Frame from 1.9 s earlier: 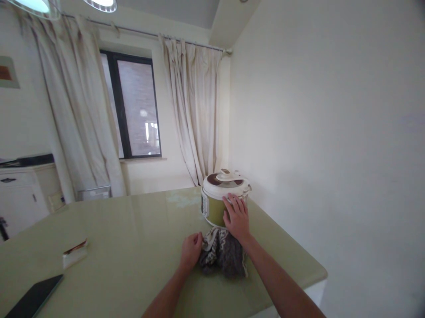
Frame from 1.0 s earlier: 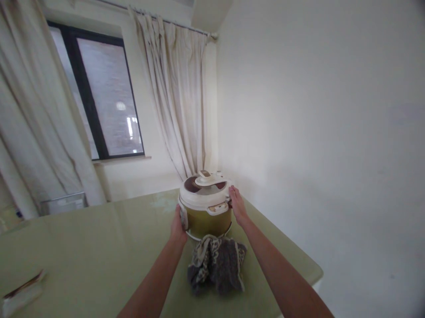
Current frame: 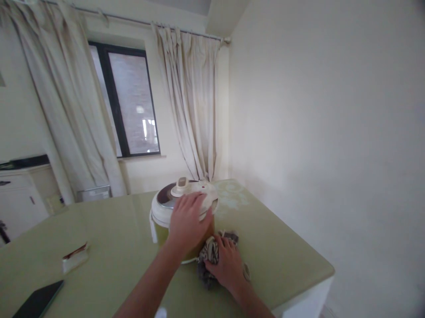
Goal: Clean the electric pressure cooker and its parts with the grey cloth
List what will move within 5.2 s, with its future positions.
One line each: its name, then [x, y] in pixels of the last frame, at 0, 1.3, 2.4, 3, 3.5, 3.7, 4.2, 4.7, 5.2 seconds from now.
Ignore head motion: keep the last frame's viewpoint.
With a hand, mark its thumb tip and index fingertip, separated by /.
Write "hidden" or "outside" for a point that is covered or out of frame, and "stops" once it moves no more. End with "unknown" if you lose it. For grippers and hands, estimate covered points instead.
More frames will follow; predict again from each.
green and white electric pressure cooker: [184, 221] [183, 229] [187, 229] [184, 229] stops
grey patterned cloth: [218, 257] [230, 224] [205, 194] [188, 202] [208, 191] [213, 187] [203, 191] [226, 208] [191, 189]
left hand: [203, 207]/[201, 194] [178, 228]/[194, 220] [174, 191]/[175, 189] [178, 191]/[180, 180] [179, 192]/[181, 182] [179, 192]/[181, 182] [180, 193]/[181, 181] [176, 193]/[180, 181] [175, 194]/[180, 181]
right hand: [210, 260]/[213, 236] [232, 225]/[238, 207] [202, 184]/[203, 176] [188, 209]/[186, 192] unknown

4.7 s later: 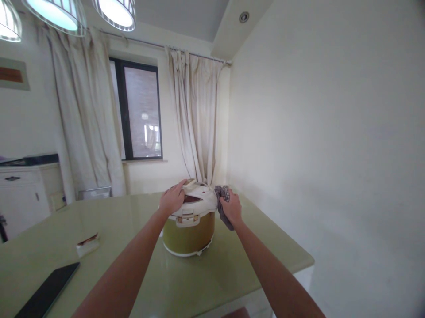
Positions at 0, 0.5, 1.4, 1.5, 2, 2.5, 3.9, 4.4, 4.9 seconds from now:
grey patterned cloth: [224, 203] [196, 185] [213, 189] [215, 190] [197, 183] [204, 200] [173, 187] [179, 193] [172, 189]
left hand: [182, 190]/[185, 181] [181, 191]/[185, 181] [180, 191]/[184, 181] [181, 191]/[184, 181] [177, 193]/[184, 182] [179, 192]/[183, 180] [176, 186]/[176, 182] [179, 193]/[178, 188] [176, 187]/[173, 185]
right hand: [222, 197]/[225, 188] [199, 183]/[202, 172] unknown

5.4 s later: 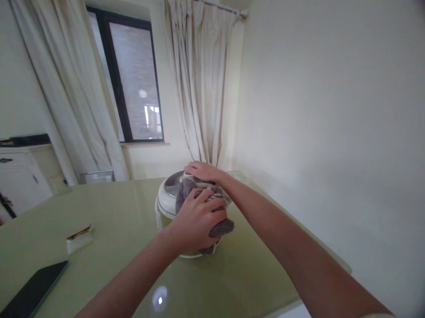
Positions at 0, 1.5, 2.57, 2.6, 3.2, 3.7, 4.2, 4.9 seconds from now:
green and white electric pressure cooker: [189, 214] [194, 216] [194, 214] [194, 214] [196, 216] [194, 217] [199, 218] [198, 217]
grey patterned cloth: [203, 209] [149, 212] [188, 203] [194, 207] [173, 194] [178, 247] [168, 217] [166, 239]
left hand: [217, 231]/[221, 216] [154, 205]/[152, 204] [206, 216]/[203, 208] [212, 221]/[209, 212] [171, 192]/[170, 182] [183, 251]/[176, 244] [172, 220]/[170, 206] [175, 244]/[175, 234]
right hand: [183, 169]/[185, 175] [182, 170]/[188, 176] [183, 163]/[186, 176] [183, 164]/[186, 176] [183, 166]/[185, 174] [184, 167]/[189, 174] [188, 166]/[191, 173] [190, 166]/[194, 172]

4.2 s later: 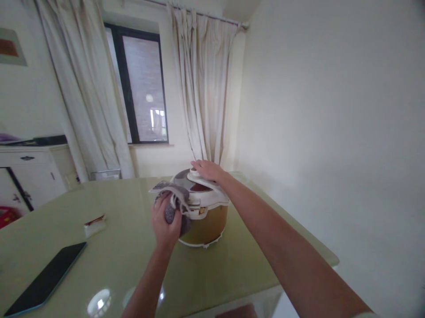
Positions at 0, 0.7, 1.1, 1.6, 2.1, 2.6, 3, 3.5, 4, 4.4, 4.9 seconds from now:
grey patterned cloth: [173, 203] [171, 223] [191, 224] [212, 245] [216, 233] [166, 218] [194, 192] [164, 198] [202, 197] [208, 239] [171, 222]
left hand: [177, 206]/[175, 195] [179, 227]/[178, 220] [209, 224]/[212, 214] [226, 248]/[231, 238] [223, 243]/[230, 238] [165, 205]/[163, 198] [213, 203]/[219, 195] [172, 182]/[170, 184] [219, 200]/[218, 196] [216, 254]/[220, 254] [177, 221]/[170, 213]

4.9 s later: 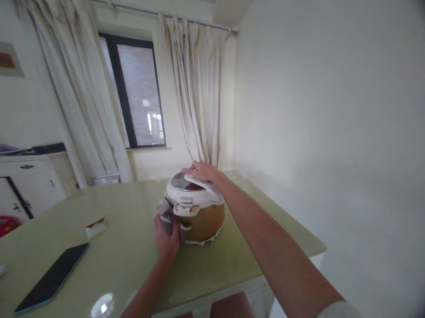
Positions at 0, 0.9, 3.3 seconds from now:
grey patterned cloth: [169, 220] [198, 223] [192, 196]
left hand: [174, 218]/[168, 212] [205, 228]/[213, 217] [203, 195]/[194, 186]
right hand: [182, 170]/[191, 168] [183, 171]/[191, 170] [194, 162]/[191, 167]

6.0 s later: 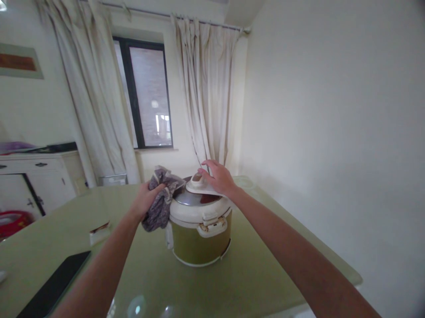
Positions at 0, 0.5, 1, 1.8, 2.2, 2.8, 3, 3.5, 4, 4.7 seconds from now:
grey patterned cloth: [161, 198] [172, 189] [161, 237] [175, 210] [164, 240] [187, 231] [189, 232] [189, 234] [168, 242] [212, 256]
left hand: [169, 185]/[165, 186] [181, 177]/[179, 176] [164, 219]/[166, 218] [177, 196]/[175, 191] [165, 228]/[165, 223] [196, 239]/[199, 221] [198, 239]/[200, 226] [194, 242]/[194, 228] [163, 229]/[162, 225] [223, 259]/[232, 248]
right hand: [200, 170]/[202, 166] [231, 188]/[228, 185] [234, 189]/[228, 185] [235, 190]/[229, 186] stops

